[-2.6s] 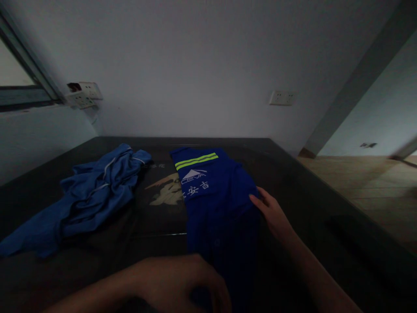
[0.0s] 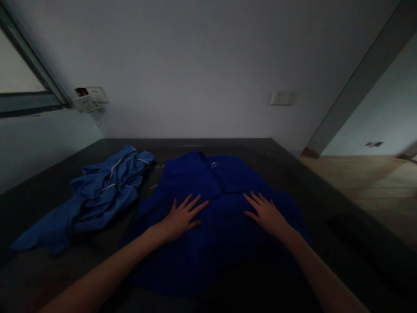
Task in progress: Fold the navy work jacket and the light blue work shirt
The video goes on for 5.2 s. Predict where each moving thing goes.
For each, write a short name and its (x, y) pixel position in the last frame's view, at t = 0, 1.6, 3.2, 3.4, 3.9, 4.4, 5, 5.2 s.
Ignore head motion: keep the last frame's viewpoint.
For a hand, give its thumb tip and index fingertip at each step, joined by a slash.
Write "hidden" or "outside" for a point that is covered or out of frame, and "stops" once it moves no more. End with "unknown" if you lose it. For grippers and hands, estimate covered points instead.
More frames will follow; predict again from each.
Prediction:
navy work jacket with reflective stripes: (218, 213) (198, 221) (191, 203) (205, 204) (211, 212) (218, 211) (220, 216) (219, 218)
right hand: (244, 212)/(244, 195) (270, 180)/(267, 168) (222, 169)/(223, 162) (239, 169)/(242, 164) (266, 193)/(271, 191) (246, 209)/(243, 197) (268, 200)/(266, 198) (271, 201)/(271, 196)

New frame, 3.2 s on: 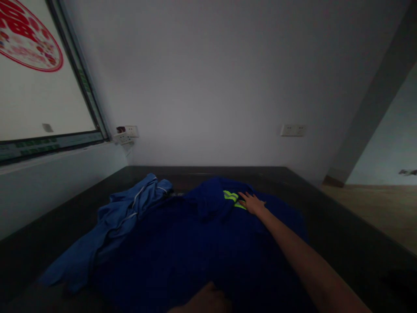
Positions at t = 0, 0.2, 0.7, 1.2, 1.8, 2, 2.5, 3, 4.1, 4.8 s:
navy work jacket with reflective stripes: (208, 239) (224, 241) (232, 252) (240, 251) (243, 259) (242, 261) (245, 262) (242, 262) (241, 262) (250, 279)
left hand: outside (195, 283)/(198, 293) (159, 235)/(167, 236) (211, 262)/(216, 237) (201, 270)/(193, 274) (201, 269)/(194, 274) (202, 267)/(194, 272) (203, 268)/(194, 271) (202, 252)/(199, 245) (276, 248)/(278, 250)
right hand: (239, 200)/(239, 193) (257, 201)/(260, 195) (292, 231)/(298, 230) (272, 252)/(266, 235) (297, 241)/(294, 240) (300, 243)/(300, 236) (306, 222)/(303, 225) (304, 244)/(298, 229) (281, 241)/(281, 238) (283, 239)/(282, 238)

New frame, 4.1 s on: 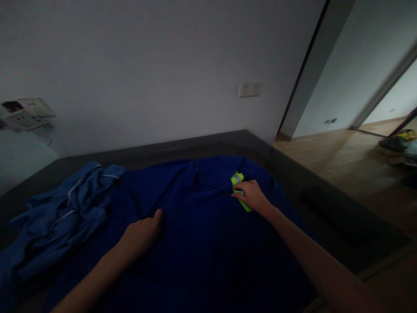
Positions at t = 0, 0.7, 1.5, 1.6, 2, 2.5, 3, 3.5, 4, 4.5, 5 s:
navy work jacket with reflective stripes: (201, 221) (202, 233) (208, 232) (208, 232) (208, 234) (209, 236) (209, 238) (209, 236) (208, 234) (208, 233) (204, 231)
left hand: (162, 225)/(161, 219) (222, 202)/(225, 203) (227, 194)/(226, 199) (227, 195)/(225, 199) (226, 197)/(225, 199) (226, 196)/(225, 200) (226, 198)/(225, 199) (227, 198)/(227, 199) (229, 196)/(226, 193) (223, 191)/(227, 183) (197, 206)/(197, 205)

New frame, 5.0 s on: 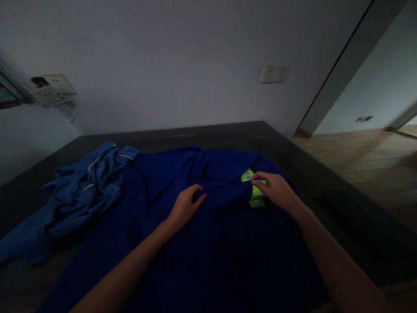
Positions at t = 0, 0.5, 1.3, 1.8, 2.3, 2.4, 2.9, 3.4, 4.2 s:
left hand: (206, 194)/(206, 193) (208, 198)/(211, 197) (207, 202)/(212, 200) (209, 201)/(210, 203) (207, 203)/(209, 204) (208, 203)/(211, 203) (211, 205)/(213, 196) (209, 204)/(213, 199) (209, 205)/(211, 201)
right hand: (253, 181)/(251, 182) (217, 200)/(214, 194) (215, 200)/(214, 202) (215, 201)/(213, 203) (214, 204)/(212, 207) (215, 202)/(213, 205) (216, 201)/(214, 201) (218, 198)/(216, 200) (215, 202)/(212, 203)

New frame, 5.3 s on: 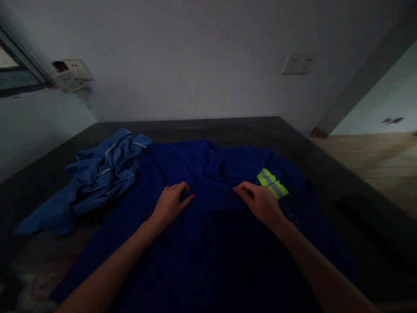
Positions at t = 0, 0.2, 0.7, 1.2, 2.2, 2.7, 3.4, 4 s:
navy work jacket with reflective stripes: (216, 217) (215, 217) (220, 218) (218, 223) (217, 225) (217, 225) (216, 227) (214, 227)
left hand: (194, 196)/(191, 191) (194, 195)/(190, 192) (213, 205)/(216, 204) (210, 207)/(214, 207) (211, 207)/(214, 206) (211, 206)/(210, 209) (208, 210)/(212, 210) (210, 210)/(214, 203)
right hand: (234, 189)/(236, 194) (233, 194)/(236, 195) (228, 197)/(221, 189) (215, 209)/(218, 207) (216, 207)/(215, 205) (216, 207)/(216, 207) (216, 210)/(213, 211) (217, 212)/(214, 211)

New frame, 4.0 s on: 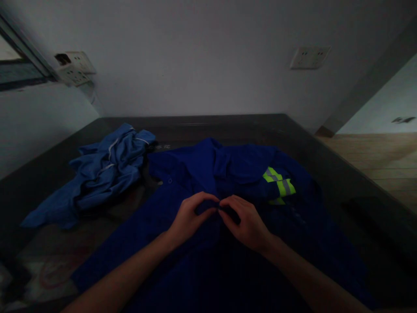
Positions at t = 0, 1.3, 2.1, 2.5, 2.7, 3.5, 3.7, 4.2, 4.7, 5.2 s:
navy work jacket with reflective stripes: (218, 226) (220, 223) (222, 216) (218, 231) stops
left hand: (214, 208)/(217, 201) (205, 197)/(207, 200) (205, 196)/(203, 199) (216, 215)/(221, 215) (217, 213)/(221, 213) (207, 208)/(215, 210) (213, 208)/(214, 210) (212, 205)/(213, 208) (210, 209)/(212, 211) (215, 208)/(216, 197)
right hand: (221, 211)/(218, 210) (225, 203)/(227, 202) (249, 185)/(250, 182) (219, 206)/(212, 196) (218, 205)/(218, 205) (218, 209)/(220, 210) (218, 207)/(220, 209) (217, 207)/(219, 211) (215, 211)/(213, 213) (221, 206)/(219, 206)

